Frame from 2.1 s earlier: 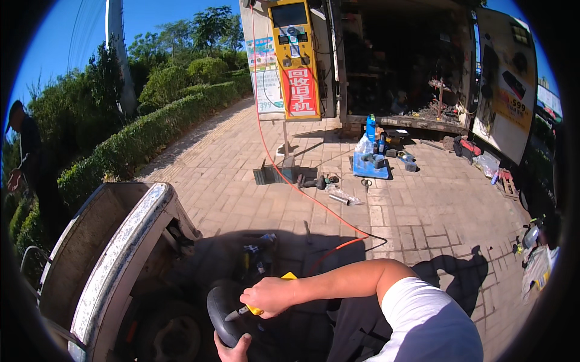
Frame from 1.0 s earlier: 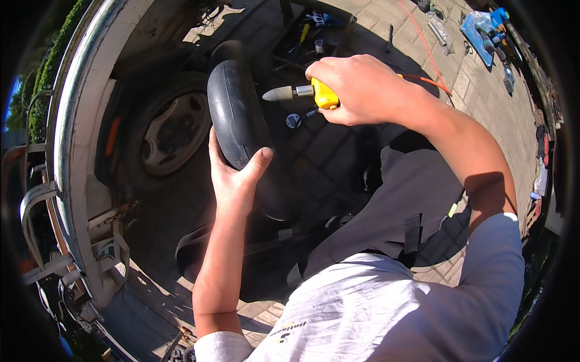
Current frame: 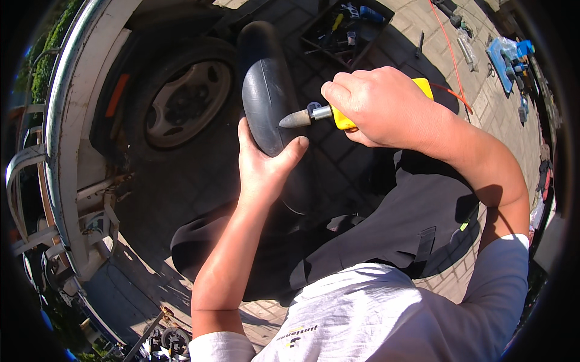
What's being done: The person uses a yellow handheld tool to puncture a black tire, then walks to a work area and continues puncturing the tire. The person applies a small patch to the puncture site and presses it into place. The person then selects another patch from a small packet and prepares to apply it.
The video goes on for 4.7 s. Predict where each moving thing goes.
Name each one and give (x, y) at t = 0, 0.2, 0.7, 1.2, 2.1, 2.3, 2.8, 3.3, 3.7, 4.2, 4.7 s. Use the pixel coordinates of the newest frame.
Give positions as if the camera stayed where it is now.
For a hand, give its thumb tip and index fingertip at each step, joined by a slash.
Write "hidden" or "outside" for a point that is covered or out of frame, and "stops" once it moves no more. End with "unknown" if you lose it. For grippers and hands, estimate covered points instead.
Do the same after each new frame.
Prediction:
black rubber inner tube: (269, 107) (271, 106) (284, 103) (293, 100) (288, 100) (285, 100) (276, 100) stops
yellow handheld rotary grinder: (358, 106) (360, 103) (370, 104) (379, 105) (375, 106) (375, 106) (360, 107) (360, 96) (361, 92) (365, 94) (366, 109)
left hand: (309, 139)/(255, 111) (310, 139)/(256, 110) (324, 140)/(262, 106) (330, 144)/(265, 104) (325, 141)/(262, 104) (322, 142)/(260, 106) (314, 142)/(257, 107) (312, 141)/(251, 108) (318, 142)/(256, 106) (312, 140)/(252, 108) (311, 138)/(254, 106)
right hand: (355, 121)/(338, 95) (355, 117)/(339, 90) (365, 111)/(351, 89) (373, 111)/(362, 93) (371, 115)/(360, 94) (368, 114)/(358, 93) (355, 111)/(346, 89) (353, 98)/(345, 79) (353, 93)/(346, 80) (359, 98)/(353, 84) (360, 112)/(350, 95)

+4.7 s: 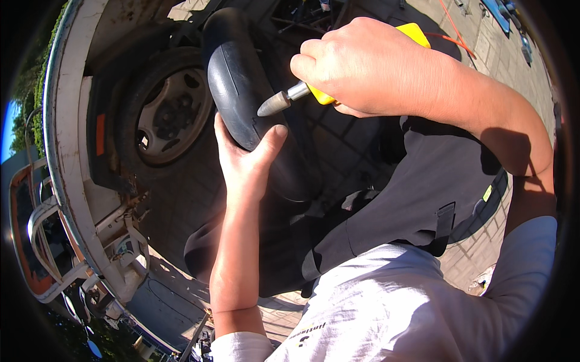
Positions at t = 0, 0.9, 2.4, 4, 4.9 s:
black rubber inner tube: (243, 96) (244, 95) (233, 101) (228, 93) (229, 102)
yellow handheld rotary grinder: (341, 77) (338, 64) (343, 39) hidden (375, 41)
left hand: (284, 125)/(227, 104) (286, 128)/(229, 105) (262, 132)/(219, 121) (244, 135)/(210, 137) (265, 120)/(224, 110)
right hand: (337, 82)/(318, 67) (332, 70)/(317, 56) (319, 49)/(329, 37) (321, 10)/(318, 7) outside

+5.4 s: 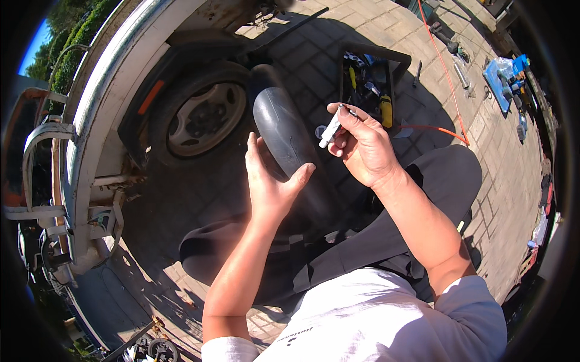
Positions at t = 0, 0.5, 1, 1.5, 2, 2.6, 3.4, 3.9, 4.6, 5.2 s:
small silver glue tube: (332, 129) (328, 136) (319, 145) (317, 146) (318, 145) (321, 145) (303, 108) stops
small white glue cap: (323, 144) (320, 150) (308, 158) (305, 160) (306, 160) (310, 160) (318, 158) stops
left hand: (311, 165)/(253, 135) (300, 167)/(291, 154) (307, 158)/(302, 156) (308, 159)/(299, 156) (306, 162)/(302, 158) (306, 163)/(303, 158) (315, 162)/(310, 153) stops
right hand: (343, 110)/(329, 109) (340, 116)/(325, 123) (332, 128)/(318, 137) (331, 129)/(317, 137) (332, 127)/(317, 136) (331, 125)/(318, 138) (308, 89)/(302, 96) (307, 92)/(303, 99) (304, 95)/(302, 99) (301, 99)/(303, 100)

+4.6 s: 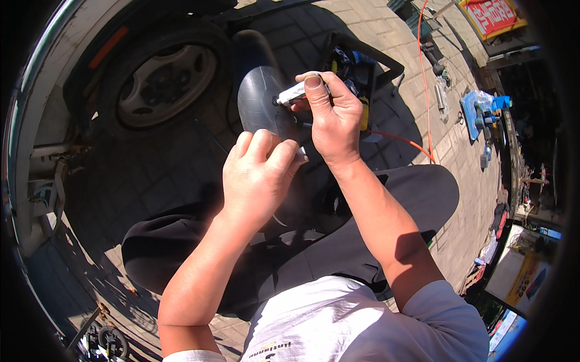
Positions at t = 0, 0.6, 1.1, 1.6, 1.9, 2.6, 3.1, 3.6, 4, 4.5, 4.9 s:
black rubber inner tube: (266, 110) (266, 111) (261, 109) (258, 108) (259, 107) (256, 104) (238, 113) (253, 106) (268, 113) (273, 114) (277, 116)
small silver glue tube: (293, 93) (293, 94) (310, 93) (298, 122) (293, 128) (291, 125) (338, 98) hidden hidden hidden hidden
small white glue cap: (301, 152) (300, 152) (292, 146) (274, 138) (275, 141) (276, 137) hidden hidden hidden hidden hidden
left hand: (295, 157)/(294, 146) (295, 157)/(294, 146) (288, 149)/(283, 143) (271, 138)/(269, 140) (276, 146)/(270, 143) (274, 140)/(270, 136) (263, 132)/(207, 122) (284, 154)/(247, 116) (299, 172)/(264, 123) (304, 173)/(267, 121) (311, 175)/(272, 120)
right hand: (302, 77)/(295, 81) (298, 81)/(297, 82) (333, 76)/(311, 84) (321, 100)/(298, 110) (312, 104)/(291, 117) (309, 102)/(291, 112) (347, 101)/(338, 104) (325, 123)/(319, 109) (312, 151)/(304, 113) (305, 157)/(298, 121) (305, 151)/(306, 118)

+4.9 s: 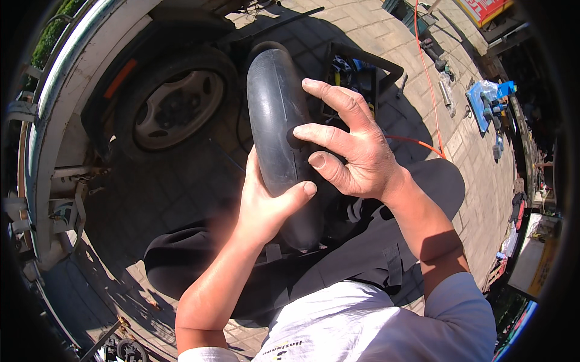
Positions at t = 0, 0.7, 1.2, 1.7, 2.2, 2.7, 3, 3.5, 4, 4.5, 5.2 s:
right hand: (304, 162)/(303, 132) (304, 171)/(292, 132) (311, 182)/(295, 140) (306, 184)/(290, 141) (310, 181)/(296, 132) (304, 200)/(287, 151) (304, 188)/(292, 134) (317, 190)/(300, 134) (316, 203)/(293, 153) (303, 193)/(287, 144) (303, 180)/(289, 134)

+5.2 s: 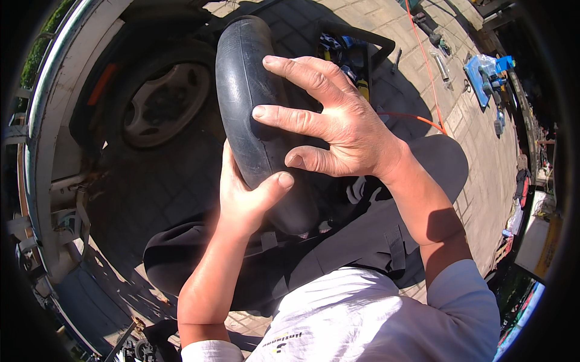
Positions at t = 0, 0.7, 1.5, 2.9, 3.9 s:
black rubber inner tube: (254, 110) (255, 109) (251, 106) (247, 112) (242, 106)
left hand: (290, 175)/(257, 123) (298, 173)/(252, 120) (287, 176)/(254, 122) (283, 172)/(250, 119) (276, 171)/(241, 130)
right hand: (287, 166)/(268, 118) (285, 166)/(272, 114) (288, 167)/(269, 119) (288, 187)/(262, 135) (280, 188)/(257, 136)

